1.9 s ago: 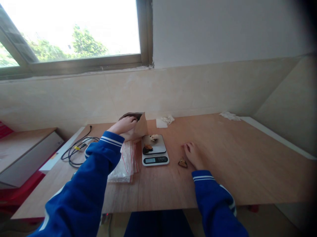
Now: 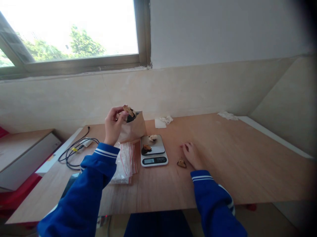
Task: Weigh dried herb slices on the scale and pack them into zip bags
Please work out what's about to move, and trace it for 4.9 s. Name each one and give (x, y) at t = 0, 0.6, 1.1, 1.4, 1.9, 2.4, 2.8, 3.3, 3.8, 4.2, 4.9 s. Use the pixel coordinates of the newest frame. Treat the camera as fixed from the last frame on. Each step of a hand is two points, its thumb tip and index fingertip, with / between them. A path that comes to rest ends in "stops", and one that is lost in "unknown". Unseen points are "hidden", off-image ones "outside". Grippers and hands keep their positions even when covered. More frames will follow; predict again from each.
dark brown herb slice: (146, 149) (146, 149) (146, 149) (146, 149) (146, 149) (146, 149) (146, 149) (146, 149) (145, 152) (180, 151) (179, 156)
long tan herb slice: (129, 111) (158, 153) (159, 146) (157, 145) (157, 147) stops
cream wedge herb slice: (122, 115) (155, 163) (142, 164) (138, 164) (139, 175) (143, 177) (147, 176) (148, 175) (146, 180) (147, 176) (148, 151)
left hand: (128, 114)/(127, 110) (156, 152)/(158, 150) (139, 152)/(145, 154) (132, 155)/(137, 155) (138, 170)/(140, 166) (142, 170)/(146, 169) (145, 169)/(149, 167) (144, 170)/(147, 165) (144, 172)/(148, 171) (145, 169)/(147, 167) (147, 147)/(146, 146)
right hand: (183, 145)/(181, 146) (163, 157)/(160, 150) (160, 146)/(161, 143) (156, 145)/(158, 140) (157, 145)/(155, 141) (179, 166)/(180, 160) (178, 168)/(177, 163) (161, 156)/(160, 149) (145, 153)/(144, 149) (178, 150)/(180, 147) (179, 163)/(180, 153)

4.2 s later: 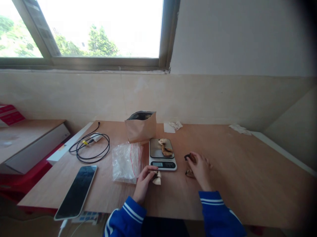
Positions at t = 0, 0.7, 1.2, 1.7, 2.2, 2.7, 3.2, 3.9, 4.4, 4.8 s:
dark brown herb slice: (190, 157) (188, 163) (188, 163) (188, 163) (188, 164) (186, 163) (203, 166) stops
triangular brown herb slice: (190, 174) (190, 174) (190, 174) (190, 174) (190, 174) (191, 173) (204, 175) (208, 175) stops
cream wedge herb slice: (157, 178) (158, 153) stops
clear zip bag with red seal: hidden hidden hidden hidden hidden hidden (126, 164) (148, 177) (153, 166) (147, 158)
left hand: (155, 171)/(157, 169) (158, 149)/(156, 148) (157, 147)/(155, 142) (143, 119)/(139, 112) (144, 120)/(142, 122) (141, 133)/(141, 129) (129, 171)/(129, 159) (150, 190)/(152, 175) (139, 162)/(142, 160) unknown
right hand: (188, 156)/(190, 153) (188, 170)/(190, 160) (191, 168)/(190, 160) (190, 168)/(189, 161) (190, 169)/(189, 161) (188, 170)/(188, 159) (204, 170)/(204, 162) (156, 181)/(151, 181) (173, 166)/(168, 166) (178, 166)/(176, 158)

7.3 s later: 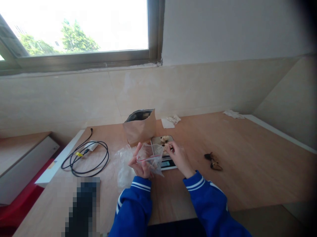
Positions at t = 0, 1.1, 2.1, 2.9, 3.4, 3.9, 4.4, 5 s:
clear zip bag with red seal: (150, 159) (150, 160) (152, 167) (166, 173) (182, 173) (176, 172) stops
left hand: (144, 161)/(139, 158) (145, 163)/(140, 161) (143, 171)/(137, 166) (150, 162)/(154, 164) (162, 168)/(166, 165) (157, 165)/(158, 166) (157, 168)/(158, 165) (156, 169)/(156, 167)
right hand: (167, 147)/(166, 146) (163, 140)/(163, 135) (156, 167)/(161, 150) (183, 167)/(172, 158) (196, 165)/(191, 158) (195, 163)/(188, 162) (196, 165)/(190, 163) (198, 165)/(193, 163)

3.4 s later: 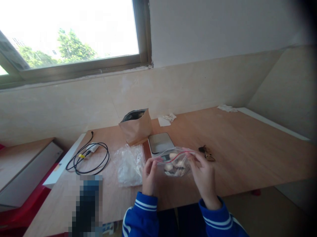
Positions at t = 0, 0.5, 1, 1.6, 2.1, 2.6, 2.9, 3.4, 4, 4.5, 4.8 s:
clear zip bag with red seal: (173, 164) (170, 165) (169, 166) (170, 166) (170, 167) (170, 167) (169, 168) stops
left hand: (156, 161)/(160, 159) (152, 160)/(154, 161) (152, 162)/(154, 160) (152, 164)/(152, 162) (152, 164)/(152, 163) (154, 164)/(152, 162) (154, 164)/(152, 163) (154, 164)/(152, 163) (158, 165)/(157, 163) stops
right hand: (185, 156)/(181, 151) (186, 155)/(181, 156) (188, 157)/(183, 157) (189, 157)/(186, 156) (189, 157)/(186, 156) (186, 159)/(184, 156) (185, 159)/(184, 157) (185, 159)/(185, 158) (182, 160)/(179, 159) stops

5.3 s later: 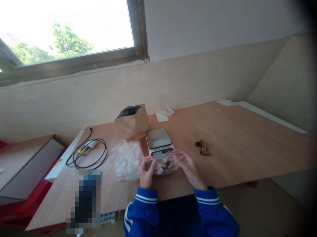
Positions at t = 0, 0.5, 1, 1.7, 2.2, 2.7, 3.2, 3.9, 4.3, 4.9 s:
left hand: (155, 161)/(154, 159) (154, 161)/(153, 159) (154, 161)/(154, 159) (156, 161)/(155, 162) (159, 162)/(158, 160) (158, 162)/(158, 162) (156, 162)/(156, 161) (161, 163)/(161, 163) stops
right hand: (174, 157)/(172, 153) (174, 158)/(173, 156) (174, 159)/(171, 155) (170, 160)/(169, 160) (171, 161)/(168, 157) (169, 162)/(166, 160) (167, 161)/(167, 161) (167, 163)/(165, 161) (165, 162)/(166, 163) (165, 163)/(164, 162)

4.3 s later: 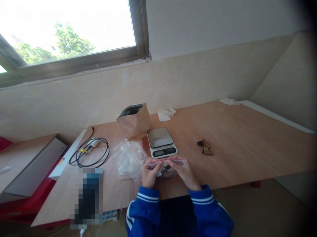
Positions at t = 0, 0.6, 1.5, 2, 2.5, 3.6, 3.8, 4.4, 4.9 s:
clear zip bag with red seal: (166, 169) (167, 168) (165, 168) (166, 168) (166, 167) (180, 146) (189, 129) (193, 131) (193, 131)
left hand: (162, 162)/(162, 163) (163, 163)/(163, 162) (160, 162)/(159, 164) (161, 163)/(162, 165) (160, 161)/(160, 161) (145, 158)/(155, 154) (144, 159)/(157, 161) (142, 160)/(155, 168) (142, 161)/(155, 169)
right hand: (167, 161)/(168, 162) (167, 162)/(165, 161) (164, 161)/(163, 160) (171, 156)/(166, 160) (180, 152)/(165, 154) (192, 138)/(194, 138) (198, 121)/(202, 123) (199, 147)/(199, 145) (199, 147)/(200, 145)

